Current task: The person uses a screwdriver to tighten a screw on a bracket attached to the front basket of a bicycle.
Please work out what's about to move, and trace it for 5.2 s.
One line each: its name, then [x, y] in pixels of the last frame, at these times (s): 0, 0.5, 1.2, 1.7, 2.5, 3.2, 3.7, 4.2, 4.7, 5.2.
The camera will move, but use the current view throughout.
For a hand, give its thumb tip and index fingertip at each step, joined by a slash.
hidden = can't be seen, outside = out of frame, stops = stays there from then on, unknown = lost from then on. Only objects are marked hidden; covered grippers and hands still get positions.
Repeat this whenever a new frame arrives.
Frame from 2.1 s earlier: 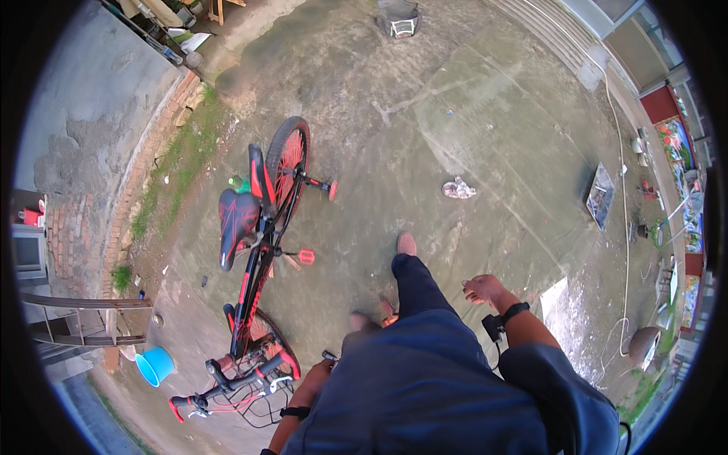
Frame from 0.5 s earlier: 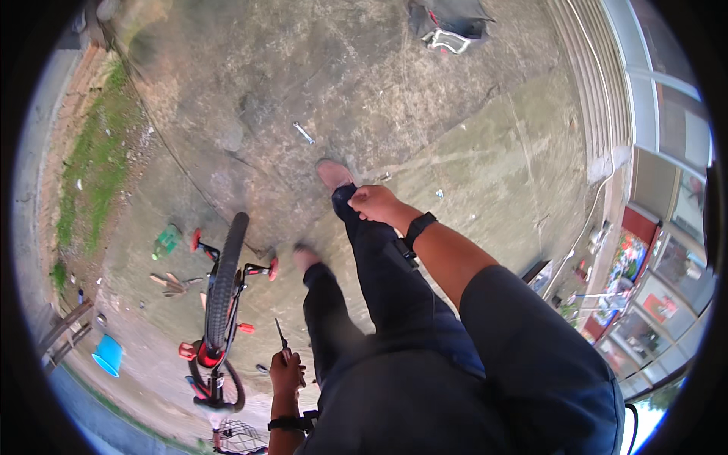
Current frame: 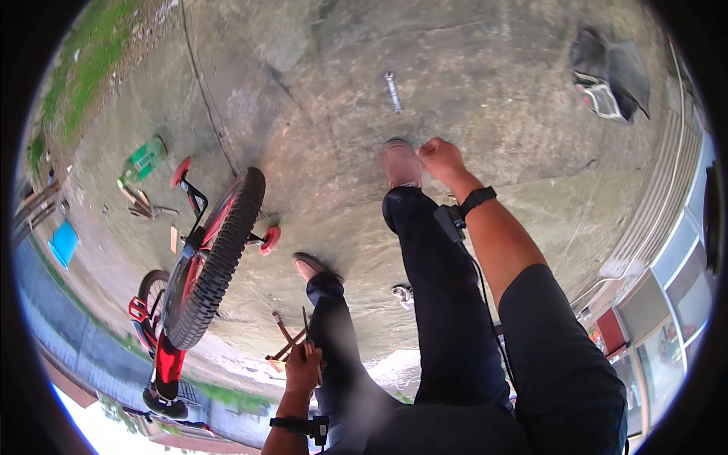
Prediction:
red and white handled screwdriver: [307, 336] [314, 332] [307, 356] [277, 405] [273, 413] [260, 416] [259, 415] [238, 406] [239, 395] [239, 385]
small silver wrench: [394, 92] [392, 93] [461, 277] [393, 423] [342, 426] hidden hidden hidden hidden hidden
left hand: [318, 351]/[313, 347] [325, 344]/[322, 343] [313, 374]/[308, 361] [286, 415]/[276, 403] [278, 420]/[271, 408] [265, 423]/[260, 410] [266, 424]/[262, 411] [245, 415]/[244, 403] [252, 422]/[251, 409] [268, 425]/[268, 413]
right hand: [416, 151]/[421, 154] [398, 111]/[413, 109] [482, 249]/[481, 246] [407, 379]/[409, 369] [359, 390]/[358, 384] [291, 410]/[289, 401] [280, 411]/[277, 403] [259, 418]/[257, 412] [263, 426]/[262, 420] [282, 420]/[282, 415]

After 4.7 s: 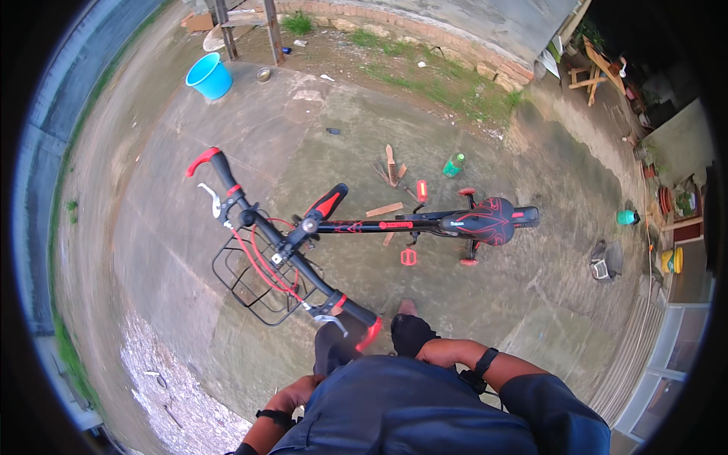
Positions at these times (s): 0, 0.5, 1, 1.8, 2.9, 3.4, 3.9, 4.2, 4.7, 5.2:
red and white handled screwdriver: [324, 361] [318, 355] [314, 350] [325, 311] [325, 309] [311, 304] [304, 319] [292, 322] stops
small silver wrench: hidden hidden hidden [368, 294] [362, 296] [373, 275] [359, 224] [331, 222] [313, 225] hidden
left hand: [333, 398]/[334, 384] [341, 418]/[344, 405] [317, 360]/[316, 355] [328, 318]/[324, 307] [326, 321]/[322, 309] [316, 316]/[310, 303] [309, 329]/[300, 317] [298, 330]/[288, 319] [295, 330]/[284, 320] [293, 331]/[282, 322]
right hand: [424, 375]/[418, 371] [419, 391]/[414, 389] [375, 337]/[375, 335] [374, 298]/[373, 295] [368, 294]/[366, 292] [387, 273]/[386, 272] [378, 229]/[378, 224] [354, 227]/[350, 221] [335, 229]/[331, 216] [302, 232]/[299, 230]

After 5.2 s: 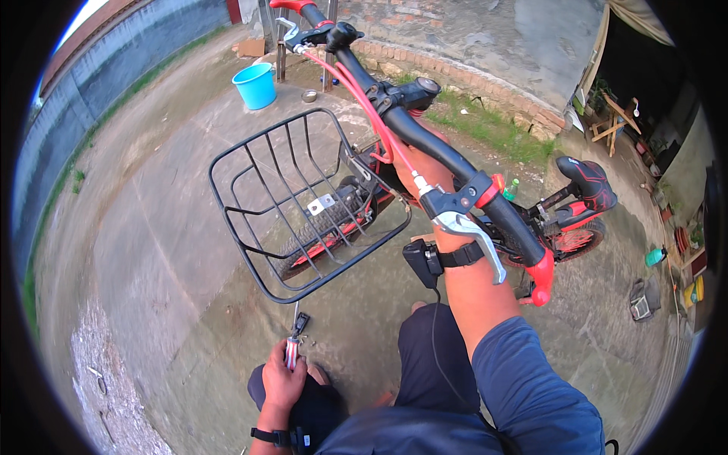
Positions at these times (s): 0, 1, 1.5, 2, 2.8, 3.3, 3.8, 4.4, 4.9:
red and white handled screwdriver: [292, 347] [200, 316] [288, 199] [311, 181] [306, 181] [308, 177] [308, 179] [308, 176] [304, 173]
left hand: [301, 360]/[286, 343] [220, 337]/[196, 310] [269, 232]/[274, 196] [291, 206]/[299, 180] [279, 205]/[290, 180] [281, 202]/[291, 180] [288, 197]/[287, 184] [309, 177]/[289, 183] [303, 179]/[286, 178]
right hand: [389, 139]/[386, 131] [372, 138]/[364, 144] [374, 129]/[366, 133] [379, 131]/[366, 139] [379, 129]/[365, 139] [377, 127]/[363, 137] [377, 129]/[363, 138] [377, 128]/[362, 136] [374, 133]/[361, 140]

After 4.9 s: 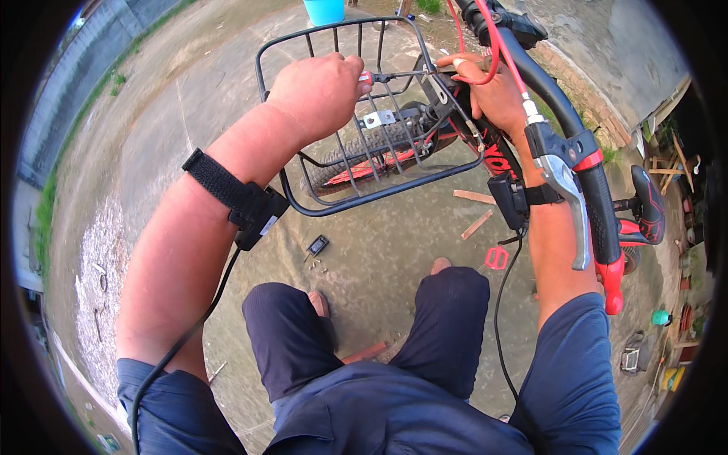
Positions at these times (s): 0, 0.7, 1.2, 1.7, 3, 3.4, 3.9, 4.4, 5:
red and white handled screwdriver: [369, 80] [374, 85] [374, 80] [371, 79] [379, 89] [379, 86] [369, 89] [369, 92] [384, 91]
left hand: [366, 85]/[345, 81] [377, 86]/[352, 93] [373, 87]/[351, 88] [373, 89]/[349, 81] [382, 89]/[358, 97] [378, 88]/[352, 93] [373, 95]/[351, 87] [380, 99]/[356, 93] [390, 95]/[368, 104]

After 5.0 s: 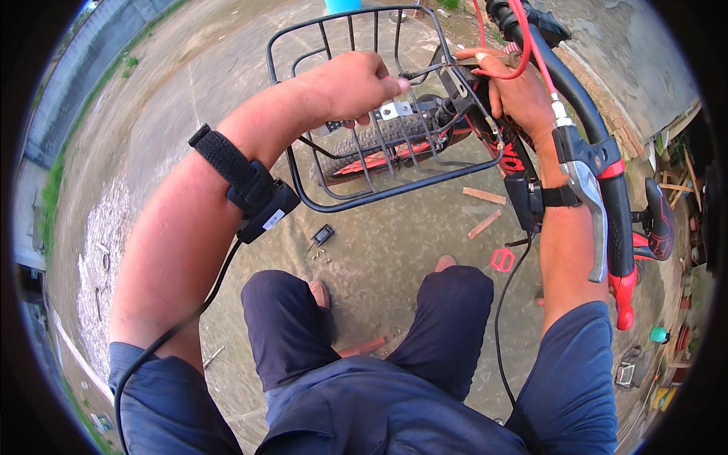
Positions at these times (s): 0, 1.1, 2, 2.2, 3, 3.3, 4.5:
red and white handled screwdriver: [399, 82] [382, 88] [382, 88] [380, 76] [376, 82] [378, 78] [380, 76]
left hand: [405, 86]/[382, 94] [396, 87]/[375, 96] [380, 105]/[380, 78] [374, 88]/[367, 66] [374, 99]/[358, 73] [383, 84]/[365, 84] [387, 84]/[353, 81]

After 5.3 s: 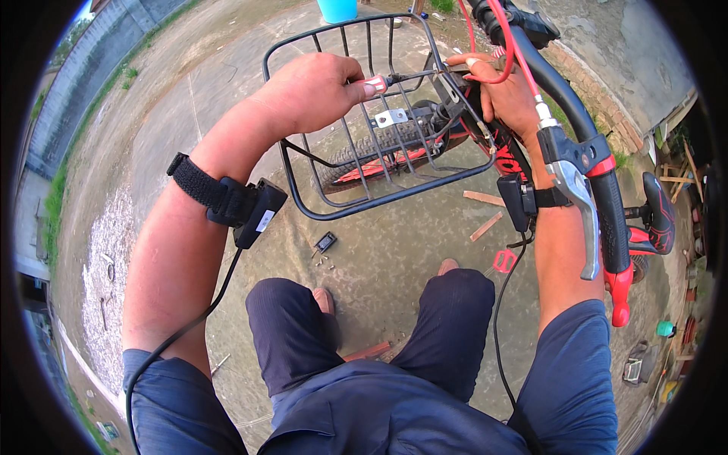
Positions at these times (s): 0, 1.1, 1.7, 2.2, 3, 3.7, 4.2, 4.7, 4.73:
red and white handled screwdriver: [374, 85] [370, 89] [376, 96] [373, 94] [364, 59] [400, 53] [378, 94] stops
left hand: [375, 97]/[350, 85] [376, 91]/[357, 80] [382, 102]/[358, 101] [381, 95]/[361, 102] [388, 83]/[372, 83] [431, 81]/[416, 68] [373, 102]/[367, 86] [363, 104]/[369, 85] [364, 104]/[370, 84]

